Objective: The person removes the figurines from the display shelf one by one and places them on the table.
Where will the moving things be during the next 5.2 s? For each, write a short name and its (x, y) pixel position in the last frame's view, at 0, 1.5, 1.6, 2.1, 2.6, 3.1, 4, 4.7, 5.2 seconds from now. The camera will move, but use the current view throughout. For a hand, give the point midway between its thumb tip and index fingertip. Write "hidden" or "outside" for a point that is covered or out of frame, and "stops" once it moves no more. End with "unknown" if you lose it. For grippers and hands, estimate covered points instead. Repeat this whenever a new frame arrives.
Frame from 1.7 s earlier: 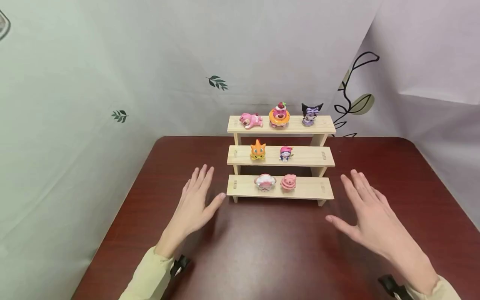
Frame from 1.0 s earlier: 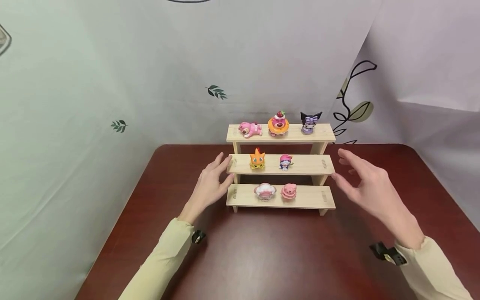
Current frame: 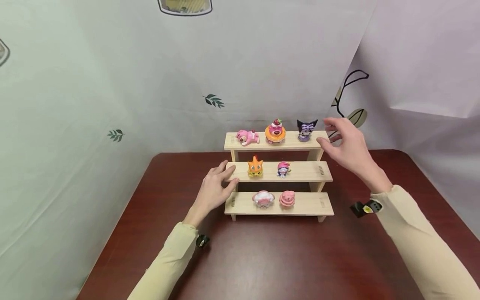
black-eared figurine with purple bow: (306, 130) (306, 130) (306, 130) (306, 131) (304, 132) (302, 140) (283, 177) (261, 209) (245, 231)
right hand: (321, 130) (303, 128) (303, 128) (304, 129) (302, 131) (300, 139) (279, 177) (256, 210) (241, 234)

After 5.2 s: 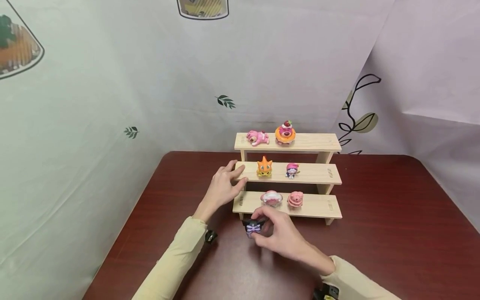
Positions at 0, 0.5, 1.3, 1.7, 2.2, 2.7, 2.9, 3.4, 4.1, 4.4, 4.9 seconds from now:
black-eared figurine with purple bow: (253, 227) (242, 239) (234, 247) stops
right hand: (250, 231) (238, 244) (230, 252) (230, 254) (229, 254) (229, 255) (232, 254) (257, 224) (291, 159) (292, 144) (292, 133)

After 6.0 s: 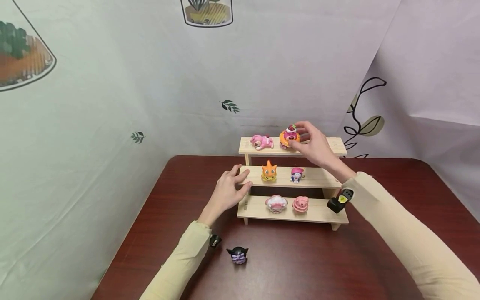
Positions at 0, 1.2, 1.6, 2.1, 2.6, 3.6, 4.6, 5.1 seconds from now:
pink bear figurine in orange pastry ring: (289, 137) (291, 138) (292, 141) (294, 149) (294, 159) (291, 188) (282, 219) (278, 229)
right hand: (290, 134) (289, 135) (290, 138) (292, 146) (292, 158) (288, 188) (279, 220) (276, 232)

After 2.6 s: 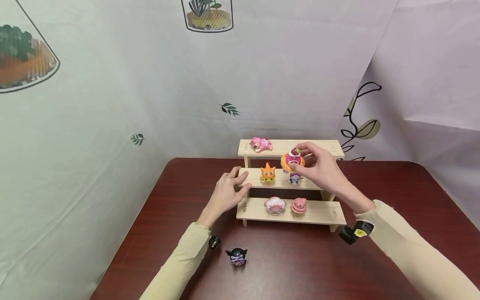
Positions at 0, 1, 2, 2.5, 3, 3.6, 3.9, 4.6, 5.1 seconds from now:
pink bear figurine in orange pastry ring: (293, 161) (289, 189) (280, 219) (277, 230) (274, 236) (270, 245) (269, 247) (265, 252) (263, 253)
right hand: (291, 159) (287, 189) (278, 221) (275, 232) (273, 240) (267, 249) (265, 253) (262, 257) (259, 258)

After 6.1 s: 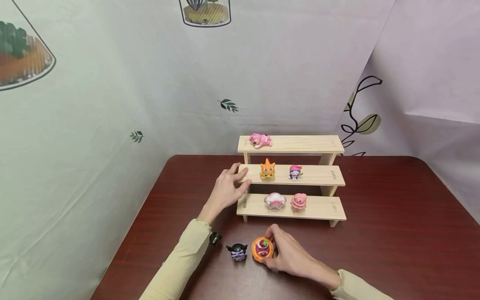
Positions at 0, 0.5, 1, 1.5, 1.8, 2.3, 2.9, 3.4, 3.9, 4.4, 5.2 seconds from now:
right hand: (262, 255) (270, 251) (276, 247) (276, 233) (281, 214) (285, 189) (284, 163) (279, 148) (274, 142) (268, 139) (261, 140)

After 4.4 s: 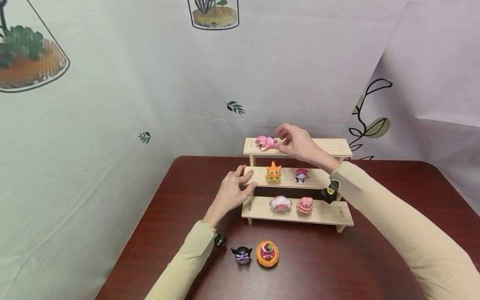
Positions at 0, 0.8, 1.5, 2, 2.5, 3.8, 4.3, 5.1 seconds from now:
lying pink bear figurine: (266, 142) (266, 142) (266, 142) (266, 143) (266, 144) (277, 148) (282, 155) (289, 174)
right hand: (275, 141) (268, 142) (265, 143) (265, 144) (266, 144) (279, 150) (284, 157) (292, 176)

